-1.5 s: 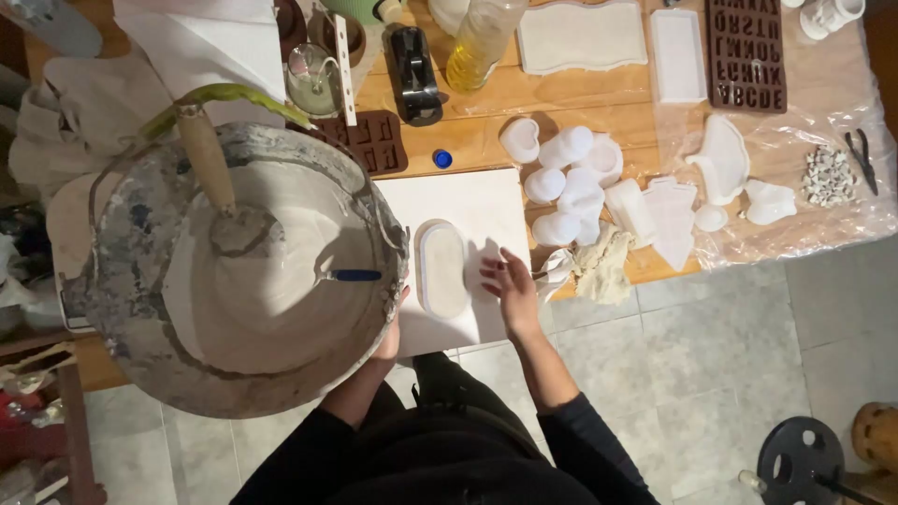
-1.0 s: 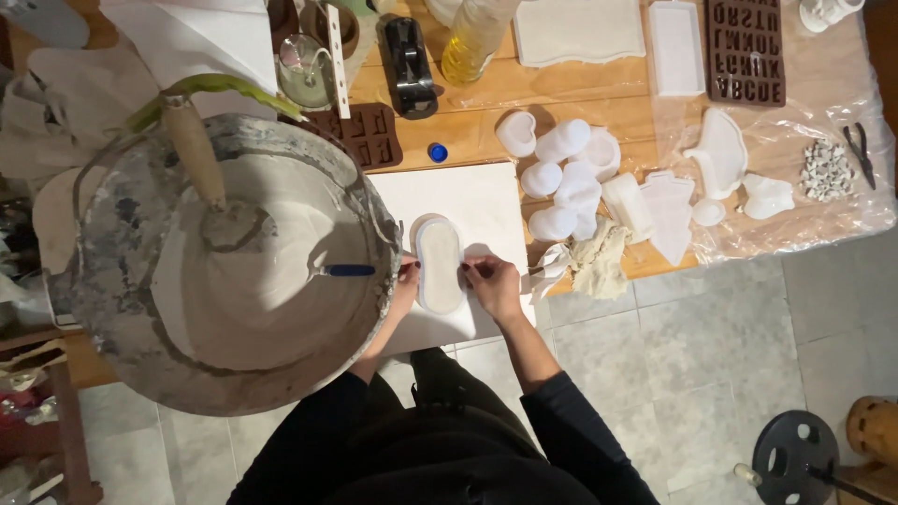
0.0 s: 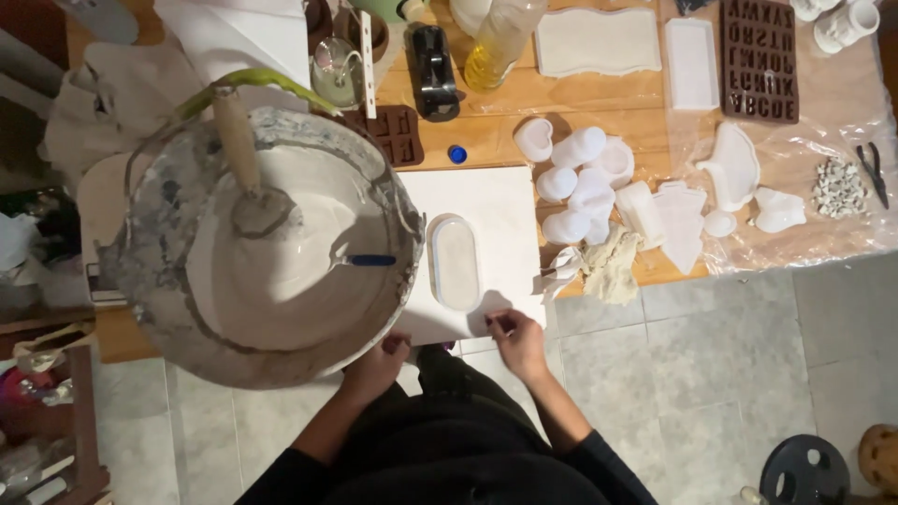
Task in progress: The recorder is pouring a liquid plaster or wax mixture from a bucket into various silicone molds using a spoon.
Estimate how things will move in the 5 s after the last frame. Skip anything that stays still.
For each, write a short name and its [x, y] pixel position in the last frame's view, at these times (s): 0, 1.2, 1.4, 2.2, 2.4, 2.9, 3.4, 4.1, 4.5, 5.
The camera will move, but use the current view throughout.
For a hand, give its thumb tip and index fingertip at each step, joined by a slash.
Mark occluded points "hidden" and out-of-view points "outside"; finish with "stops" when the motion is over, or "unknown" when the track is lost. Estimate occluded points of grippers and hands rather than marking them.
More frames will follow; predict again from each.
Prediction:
left hand: [407, 344]/[406, 340] [425, 307]/[429, 301] [430, 299]/[429, 280] [420, 330]/[442, 302] [439, 341]/[461, 310] [559, 277]/[562, 263] [567, 289]/[559, 253] [418, 233]/[429, 214] [429, 233]/[438, 214] [414, 234]/[432, 214]
right hand: [492, 324]/[491, 318] [493, 301]/[488, 300] [492, 299]/[487, 298] [489, 299]/[484, 298] [493, 305]/[486, 303] [551, 345]/[542, 338] [542, 334]/[536, 333] [500, 225]/[490, 210] [506, 220]/[491, 205] [519, 216]/[498, 203]

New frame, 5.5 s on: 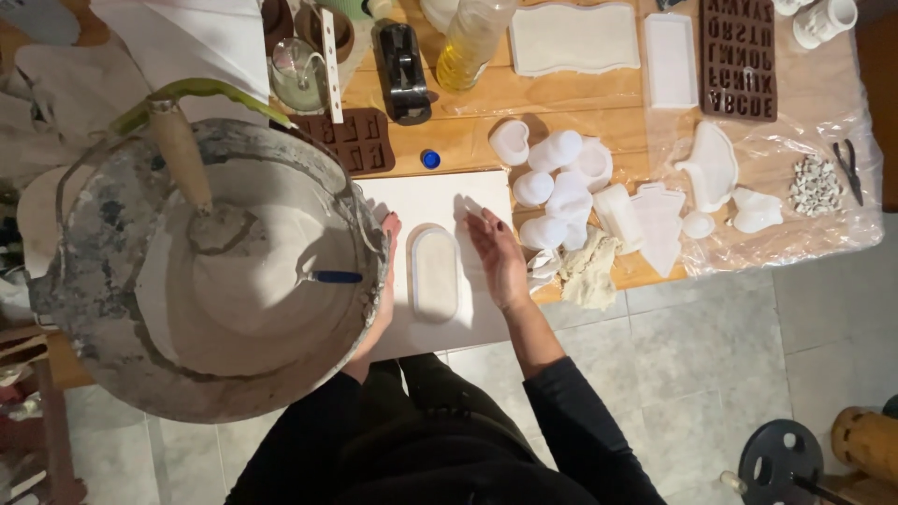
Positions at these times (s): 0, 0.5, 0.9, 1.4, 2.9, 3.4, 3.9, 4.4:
oval silicone tray mold: [434, 275] [434, 275] [432, 278] [436, 294] [437, 294] [523, 272] [655, 65] outside
left hand: [378, 249]/[392, 225] [395, 246]/[398, 220] [405, 227]/[416, 219] [390, 288]/[391, 283] [414, 319]/[408, 280] [506, 305]/[495, 249] [635, 97]/[631, 28] outside
right hand: [498, 226]/[483, 208] [488, 270]/[483, 274] [462, 325]/[452, 319] [488, 298]/[486, 302] [487, 296]/[488, 293] [584, 272]/[587, 270] [711, 62]/[707, 63] outside

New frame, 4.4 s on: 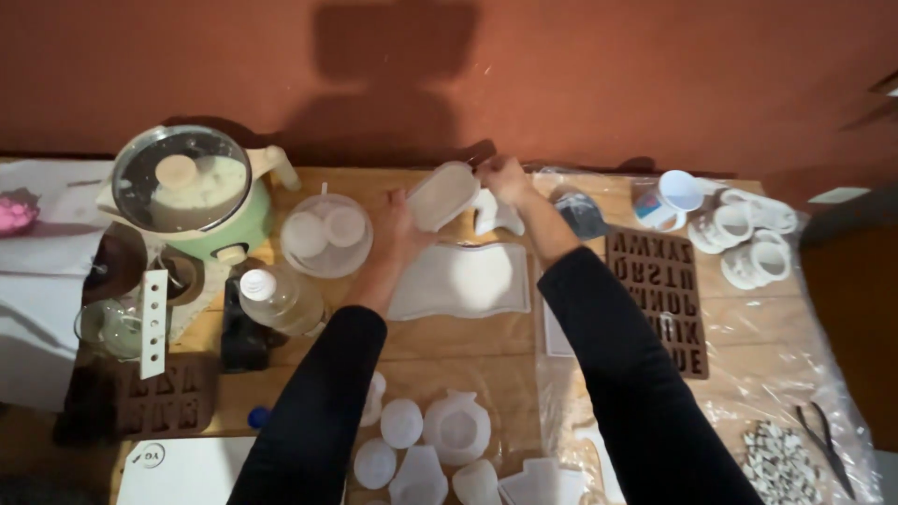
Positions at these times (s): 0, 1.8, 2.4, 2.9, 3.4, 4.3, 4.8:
oval silicone tray mold: [442, 196] [417, 213] stops
round shell-shaped silicone mold: [457, 428] [457, 428] [457, 428] [457, 428] [457, 428] [472, 411] [482, 438]
right hand: [480, 171]/[479, 173] [453, 156]/[452, 159] [499, 146]/[496, 144] [763, 486]/[750, 467] outside [481, 406]/[491, 390] [516, 447]/[514, 423]

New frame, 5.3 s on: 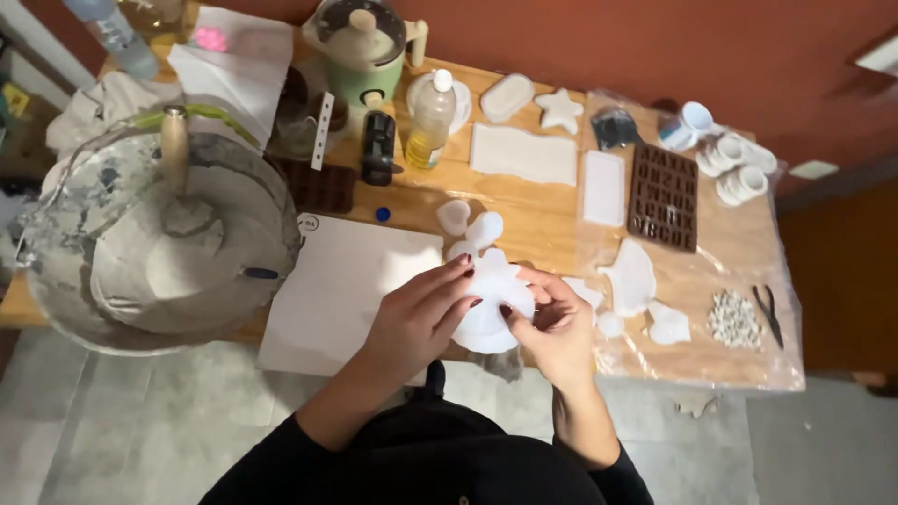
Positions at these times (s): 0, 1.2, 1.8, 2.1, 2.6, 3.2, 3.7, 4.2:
round shell-shaped silicone mold: [490, 303] outside outside outside outside outside outside outside
metal spoon with blue handle: [248, 272] [203, 276] [244, 219] [266, 279] [198, 278] [231, 280] [234, 257] [33, 187]
left hand: [474, 302]/[468, 276] outside outside outside outside outside outside/[54, 168] outside/[49, 159]
right hand: [506, 312]/[510, 272] [220, 282]/[216, 268] [253, 238]/[258, 226] [266, 283]/[271, 277] [216, 284]/[223, 276] [238, 295]/[241, 280] [227, 274]/[235, 253] outside/[28, 165]

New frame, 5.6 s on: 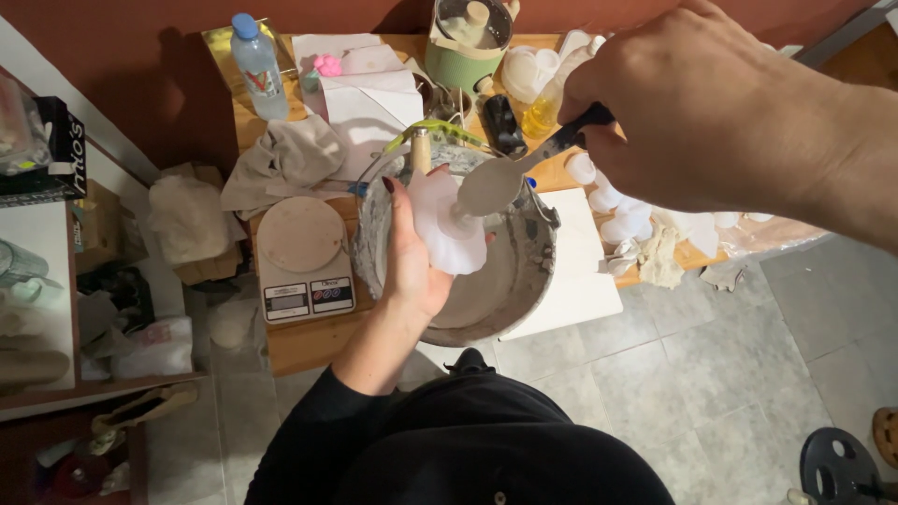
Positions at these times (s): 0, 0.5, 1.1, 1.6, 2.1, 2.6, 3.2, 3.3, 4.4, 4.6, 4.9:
round shell-shaped silicone mold: [449, 224] [451, 224] [453, 225] [453, 224] [453, 225] [455, 226] [454, 228] [455, 228] [433, 243] [462, 239] [546, 246]
metal spoon with blue handle: [535, 157] [533, 158] [533, 156] [529, 160] [535, 165] [528, 176] [543, 172] [547, 177] [482, 271] [479, 266] [474, 259]
left hand: [387, 186]/[447, 169] [391, 186]/[450, 170] [393, 185]/[452, 170] [395, 185]/[453, 171] [390, 184]/[454, 169] [392, 185]/[456, 169] [389, 187]/[455, 169] [388, 188]/[455, 169] [376, 201]/[437, 182] [406, 201]/[467, 178] [494, 215]/[540, 190]
right hand: [605, 130]/[589, 122] [605, 124]/[599, 128] [603, 126]/[598, 125] [599, 130]/[592, 126] [600, 142]/[589, 133] [583, 158]/[572, 154] [596, 160]/[587, 137] [599, 170]/[589, 149] [495, 273]/[493, 272] [527, 256]/[506, 252] [584, 284]/[565, 274]

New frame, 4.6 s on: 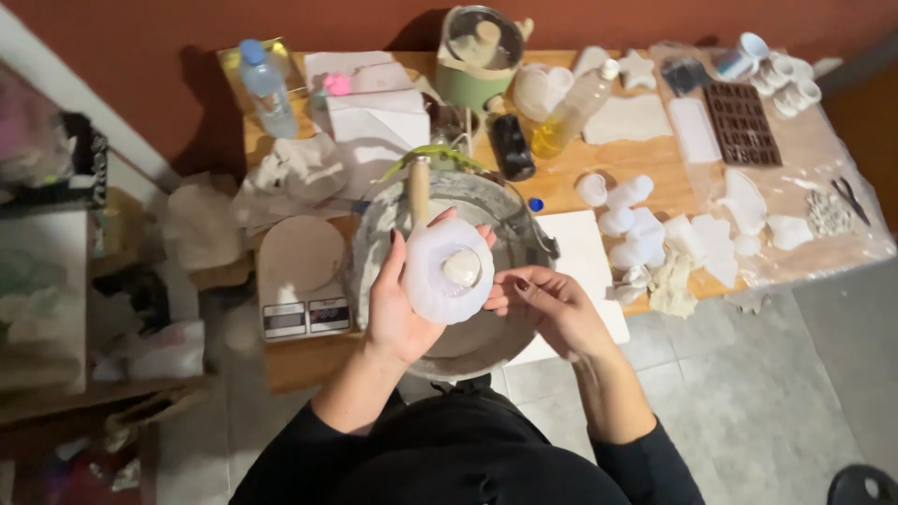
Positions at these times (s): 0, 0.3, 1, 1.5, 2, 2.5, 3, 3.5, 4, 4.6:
round shell-shaped silicone mold: [449, 271] [551, 273] [566, 299] [558, 291] [562, 291] hidden hidden hidden hidden [548, 296]
metal spoon with blue handle: [476, 290] [471, 283] [471, 283] [471, 283] [471, 283] [453, 284] [448, 294] [443, 303] [476, 254] [533, 253]
left hand: [394, 233]/[455, 210] [481, 248]/[529, 221] [541, 321]/[530, 302] [541, 304]/[528, 298] [532, 301]/[526, 299] [538, 321]/[522, 299] [389, 378]/[407, 381] [396, 363]/[415, 375] [414, 383]/[426, 390] [483, 366]/[483, 361]
right hand: [518, 286]/[497, 282] [575, 315]/[557, 304] [579, 302]/[569, 286] [561, 300]/[564, 287] [568, 296]/[568, 289] [478, 286]/[473, 287] [466, 249]/[462, 242] [463, 296]/[458, 292] [511, 258]/[498, 251] [578, 260]/[559, 250]

